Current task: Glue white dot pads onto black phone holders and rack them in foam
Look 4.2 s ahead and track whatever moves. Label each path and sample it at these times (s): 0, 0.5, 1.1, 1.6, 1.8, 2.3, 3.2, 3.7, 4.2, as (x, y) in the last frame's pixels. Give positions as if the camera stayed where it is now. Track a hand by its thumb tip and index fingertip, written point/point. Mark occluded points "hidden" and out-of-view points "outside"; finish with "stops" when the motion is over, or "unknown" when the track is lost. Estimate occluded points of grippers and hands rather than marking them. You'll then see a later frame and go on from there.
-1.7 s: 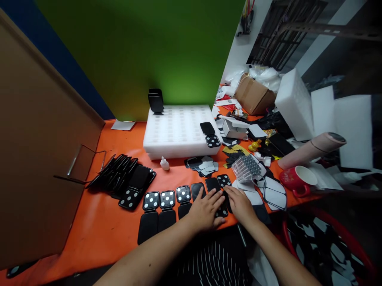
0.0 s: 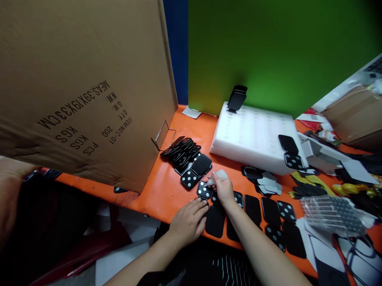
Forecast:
small white glue bottle: (218, 177) (218, 178) (222, 181) (218, 186) (226, 186) (233, 186) (256, 193) (257, 197) (281, 224)
left hand: (204, 219)/(210, 207) (204, 219)/(210, 208) (204, 219)/(210, 208) (204, 219)/(210, 208) (204, 219)/(210, 209) (220, 233)/(226, 226) (238, 251)/(246, 237) (238, 245)/(246, 235) (249, 253)/(256, 248)
right hand: (214, 172)/(210, 177) (213, 173)/(210, 178) (217, 176)/(214, 179) (212, 184)/(211, 184) (222, 183)/(219, 184) (227, 184)/(225, 186) (252, 188)/(245, 190) (251, 192)/(247, 193) (278, 216)/(270, 217)

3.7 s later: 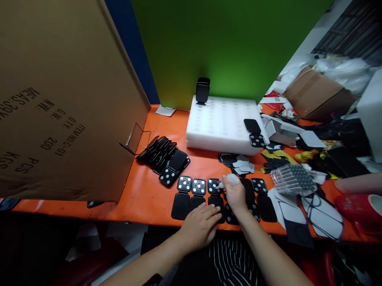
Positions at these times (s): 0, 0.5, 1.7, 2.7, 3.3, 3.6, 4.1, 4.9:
small white glue bottle: (230, 180) (251, 199) (274, 205) (288, 197) (280, 188) (280, 184) (274, 183) (204, 152)
left hand: (217, 227)/(224, 217) (227, 232)/(233, 226) (225, 232)/(234, 225) (222, 229)/(233, 225) (221, 229)/(232, 226) (221, 229)/(232, 226) (221, 230)/(232, 228) (222, 231)/(229, 229)
right hand: (224, 177)/(222, 179) (247, 193)/(242, 196) (271, 198)/(265, 200) (287, 192)/(281, 191) (276, 183)/(276, 185) (276, 179)/(275, 181) (274, 178)/(269, 178) (216, 151)/(212, 153)

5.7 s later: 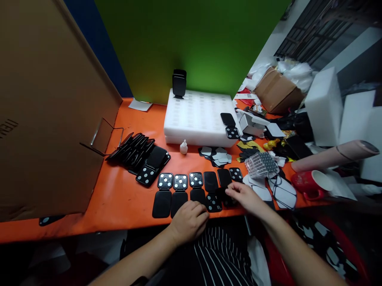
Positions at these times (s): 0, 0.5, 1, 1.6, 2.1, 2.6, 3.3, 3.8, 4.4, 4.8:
black rounded square pad: (223, 193) (214, 203) stops
left hand: (207, 219)/(211, 215) (207, 218)/(210, 215) (211, 212)/(213, 184) (212, 213)/(212, 186) unknown
right hand: (226, 188)/(231, 194) (220, 200)/(225, 208) stops

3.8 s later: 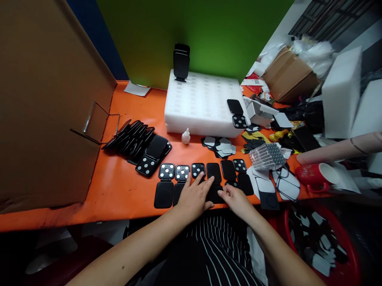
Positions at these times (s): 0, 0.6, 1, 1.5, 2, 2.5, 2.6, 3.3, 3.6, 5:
left hand: (215, 204)/(215, 178) (215, 204)/(215, 178) (215, 204)/(216, 179) (214, 204)/(218, 182) (211, 201)/(218, 183) (220, 199)/(220, 184) (220, 199)/(220, 184) (217, 192)/(220, 184) (220, 199)/(220, 183) (226, 181)/(234, 174)
right hand: (220, 192)/(227, 198) (220, 191)/(227, 198) (222, 191)/(225, 197) (221, 209)/(213, 199) (231, 216)/(219, 203) (231, 217)/(221, 201) (227, 216)/(219, 201) (229, 213)/(219, 202) (249, 205)/(239, 198) (227, 156)/(227, 149)

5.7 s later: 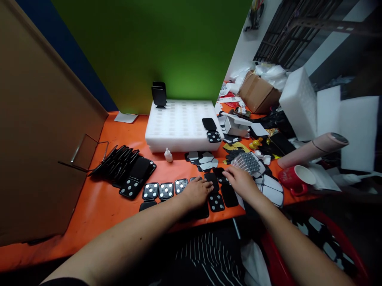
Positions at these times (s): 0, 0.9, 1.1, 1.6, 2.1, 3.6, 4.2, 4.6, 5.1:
black rounded square pad: (219, 172) (215, 203) (215, 202) (215, 202) (215, 202) (214, 197) stops
black rounded square pad: hidden hidden hidden hidden hidden hidden hidden (233, 178) (271, 209)
left hand: (208, 194)/(215, 188) (209, 194)/(215, 188) (209, 194)/(215, 188) (209, 195)/(215, 188) (209, 196)/(215, 188) (210, 195)/(217, 188) (218, 221)/(225, 214) (225, 215)/(230, 210) (234, 214)/(237, 203)
right hand: (224, 173)/(224, 176) (222, 201)/(226, 209) (222, 201)/(226, 208) (218, 202)/(225, 207) (218, 201)/(225, 205) (222, 174)/(220, 171) (209, 159)/(211, 153) (235, 180)/(232, 178) (281, 214)/(274, 213)

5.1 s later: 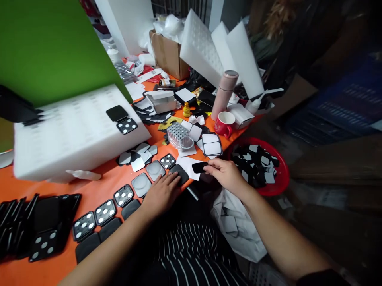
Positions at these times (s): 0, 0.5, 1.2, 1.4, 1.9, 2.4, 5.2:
black rounded square pad: (199, 168) (196, 172) (166, 163) (167, 163) (166, 163) (167, 163) hidden
left hand: (180, 189)/(182, 177) (179, 195)/(181, 183) (188, 199)/(180, 175) (188, 198)/(180, 176) unknown
right hand: (206, 167)/(204, 169) (201, 171)/(201, 174) (169, 159)/(175, 164) stops

